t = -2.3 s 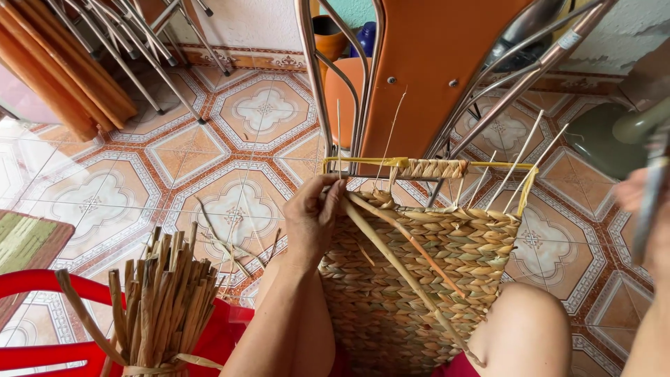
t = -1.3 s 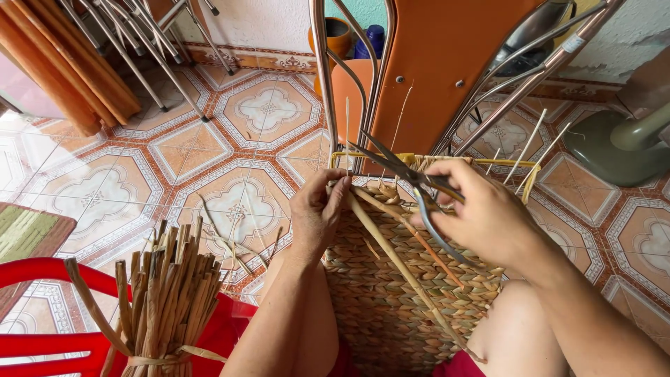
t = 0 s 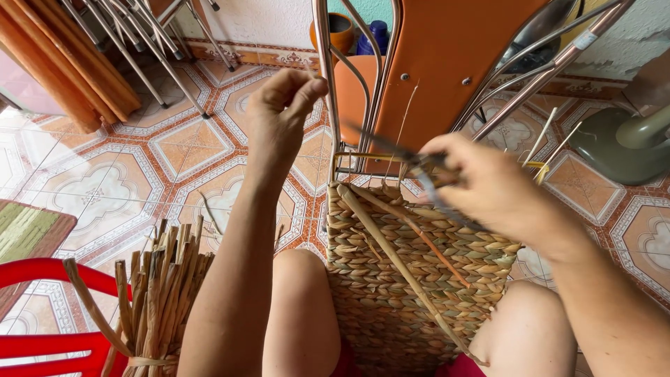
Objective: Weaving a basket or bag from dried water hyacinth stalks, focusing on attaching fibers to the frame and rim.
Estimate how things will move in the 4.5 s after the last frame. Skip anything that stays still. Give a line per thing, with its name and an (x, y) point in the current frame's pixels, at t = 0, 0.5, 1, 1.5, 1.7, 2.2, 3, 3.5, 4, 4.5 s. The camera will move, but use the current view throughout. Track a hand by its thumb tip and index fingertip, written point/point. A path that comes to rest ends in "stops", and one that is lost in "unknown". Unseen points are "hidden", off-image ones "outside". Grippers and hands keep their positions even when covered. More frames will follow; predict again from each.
woven water hyacinth basket on wire frame: (417, 274) (420, 268) (419, 251) (424, 253) (421, 257) (418, 269) stops
thick pale hyacinth stalk: (408, 276) (413, 272) (410, 258) (413, 259) (411, 260) (415, 272) (410, 269) stops
long thin golden hyacinth stalk: hidden hidden hidden hidden hidden hidden hidden hidden (158, 243) (248, 288)
short thin white stick: hidden (346, 162) (356, 160) (357, 161) (352, 165) (354, 169) (424, 195) (405, 199) (381, 213) hidden
left hand: (324, 89)/(325, 94) (353, 171)/(357, 170) (359, 174)/(359, 167) (358, 175)/(358, 165) (355, 174)/(355, 167) (359, 178)/(362, 174) (353, 176)/(350, 164) (242, 179)/(240, 175) (177, 259)/(169, 262) (371, 184)/(370, 174)
right hand: (437, 183)/(432, 156) (485, 198)/(485, 191) (468, 197)/(460, 196) (492, 172)/(487, 172) (509, 162)/(505, 163) (438, 228)/(434, 220) (415, 213)/(406, 209) (406, 217)/(389, 206) (388, 227)/(379, 237) (403, 206)/(396, 206)

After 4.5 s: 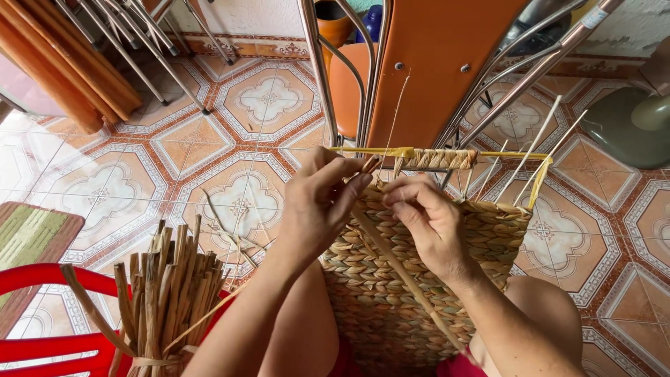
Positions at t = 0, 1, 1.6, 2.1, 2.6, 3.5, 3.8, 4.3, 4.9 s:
thick pale hyacinth stalk: (403, 274) (406, 268) (402, 262) (388, 276) (383, 270) (512, 143) (510, 86) (498, 154) (492, 179)
long thin golden hyacinth stalk: (236, 293) (408, 181) (547, 269) (480, 220) (470, 227) (491, 247) (499, 254) (411, 221) (384, 207)
left hand: (362, 180)/(360, 169) (337, 175)/(348, 169) (342, 174)/(341, 167) (341, 188)/(337, 181) (340, 187)/(340, 181) (358, 180)/(354, 178) (347, 171)/(339, 172) (356, 172)/(352, 172) (354, 174)/(358, 159)
right hand: (398, 202)/(391, 202) (529, 151)/(520, 152) (573, 236)/(573, 225) (360, 180)/(360, 165) (353, 180)/(362, 176) (386, 168)/(390, 163) (368, 178)/(372, 178) (395, 176)/(408, 165) (371, 172)/(372, 165)

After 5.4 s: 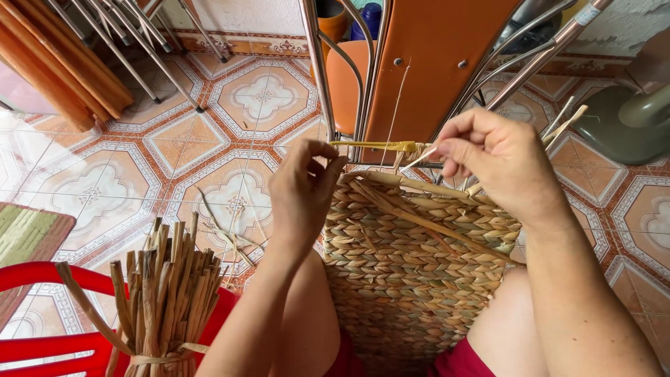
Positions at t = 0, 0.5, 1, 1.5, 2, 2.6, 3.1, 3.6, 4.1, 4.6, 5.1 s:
thick pale hyacinth stalk: (469, 193) (511, 167) (502, 170) (501, 168) (493, 174) (487, 179) (532, 148) (416, 214) (420, 220) (419, 213) (420, 222)
short orange-brown hyacinth stalk: (424, 230) (424, 230) (424, 230) (406, 253) (412, 244) (390, 188) (429, 110) (431, 118) (411, 136) (429, 163) (451, 193)
long thin golden hyacinth stalk: (434, 226) (434, 226) (434, 226) (431, 241) (428, 227) (389, 186) (513, 133) (479, 181) (408, 173) (429, 198) (451, 225)
short thin white stick: (419, 159) (384, 171) (371, 169) (369, 171) hidden hidden hidden hidden hidden hidden hidden
left hand: (349, 167)/(340, 160) (363, 178)/(360, 172) (362, 187)/(357, 176) (369, 203)/(368, 194) (364, 166)/(360, 154) (367, 165)/(361, 155) (376, 168)/(368, 166) (370, 163)/(369, 156) (378, 170)/(383, 161) (376, 172)/(372, 152) (379, 168)/(375, 162)
right hand: (443, 139)/(440, 137) (397, 153)/(394, 151) (372, 149)/(380, 147) (372, 151)/(379, 149) (372, 148)/(377, 146) (399, 199)/(402, 196) (425, 168)/(428, 163) (399, 171)/(391, 167) (402, 183)/(412, 166) (410, 179)/(423, 177) (430, 240)/(427, 227)

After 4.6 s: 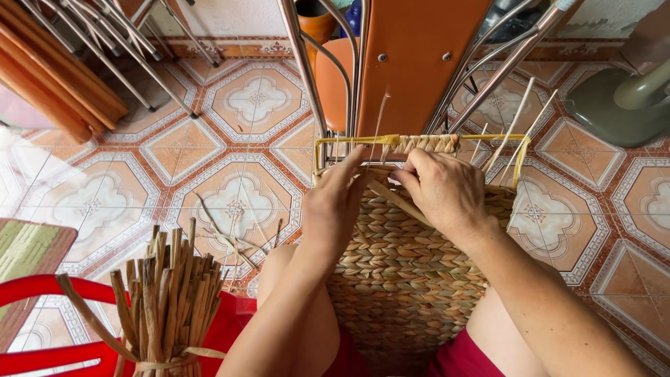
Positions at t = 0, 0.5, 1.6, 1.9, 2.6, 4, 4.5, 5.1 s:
thick pale hyacinth stalk: (410, 209) (411, 219) (421, 182) (425, 171) (403, 156) (381, 161) (384, 160) (418, 168)
short orange-brown hyacinth stalk: (412, 161) (437, 193) stops
long thin golden hyacinth stalk: (419, 195) (444, 221) stops
left hand: (362, 172)/(357, 151) (365, 166)/(361, 161) (371, 190)/(371, 180) (377, 189)/(370, 180) (378, 192)/(368, 175) (368, 189)/(361, 183) (369, 177)/(363, 164) (398, 182)/(391, 167)
right hand: (399, 176)/(412, 174) (420, 237)/(418, 224) (408, 145)/(407, 139) (390, 139)/(377, 139) (391, 160)/(391, 165) (376, 166)/(367, 171) (392, 167)/(381, 167) (423, 170)/(414, 171)

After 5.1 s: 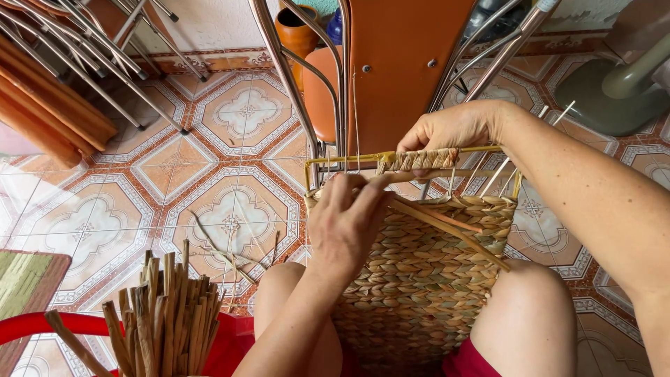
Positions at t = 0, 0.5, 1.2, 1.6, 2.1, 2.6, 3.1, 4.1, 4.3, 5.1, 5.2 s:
woven water hyacinth basket on wire frame: (403, 272) (406, 274) (411, 274) (410, 274) (411, 269) (417, 274) stops
thick pale hyacinth stalk: (408, 175) (392, 170) (251, 201) (368, 269) (400, 267) (379, 271) (423, 278) (456, 285) (455, 286) (467, 287) (455, 288)
left hand: (388, 193)/(379, 177) (356, 174)/(353, 169) (292, 177)/(307, 165) (387, 212)/(391, 196) (361, 173)/(359, 160) (355, 173)/(356, 162) (364, 173)/(365, 164) (370, 182)/(372, 164) (358, 196)/(360, 170) (372, 197)/(371, 177) (373, 194)/(373, 181)
right hand: (413, 176)/(405, 178) (436, 88)/(427, 97) (389, 187)/(398, 179) (375, 179)/(384, 191) (379, 190)/(370, 180) (383, 195)/(370, 172) (379, 184)/(373, 180) (376, 194)/(376, 182) (379, 189)/(380, 180) (400, 201)/(404, 178) (396, 205)/(395, 181)

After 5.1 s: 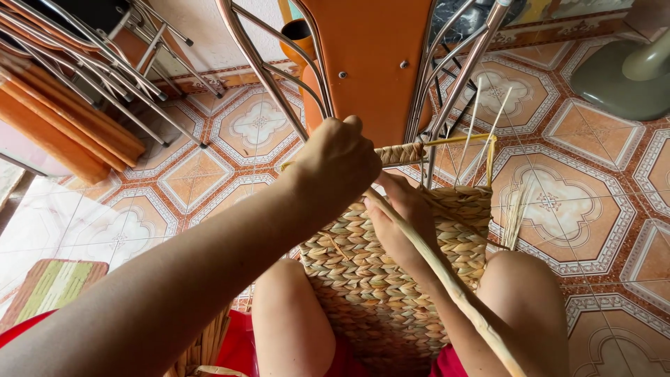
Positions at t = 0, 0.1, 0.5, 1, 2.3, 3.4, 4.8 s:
woven water hyacinth basket on wire frame: (394, 264) (395, 265) (394, 265) (389, 266) (380, 268) (382, 265) (371, 266)
thick pale hyacinth stalk: (442, 272) (435, 275) (444, 276) (454, 275) (289, 109) (238, 208) (193, 239)
long thin golden hyacinth stalk: (445, 212) hidden hidden hidden (278, 260) (320, 199) (205, 115)
left hand: (346, 192)/(343, 174) (345, 190)/(343, 177) (337, 208)/(332, 194) (322, 233)/(311, 217) (313, 173)/(314, 161) (321, 188)/(301, 166) (303, 192)/(293, 183)
right hand: (375, 195)/(376, 173) (375, 199)/(371, 176) (372, 193)/(375, 179) (362, 191)/(365, 182) (343, 172)/(336, 168) (335, 171)/(327, 168) (320, 172)/(322, 168)

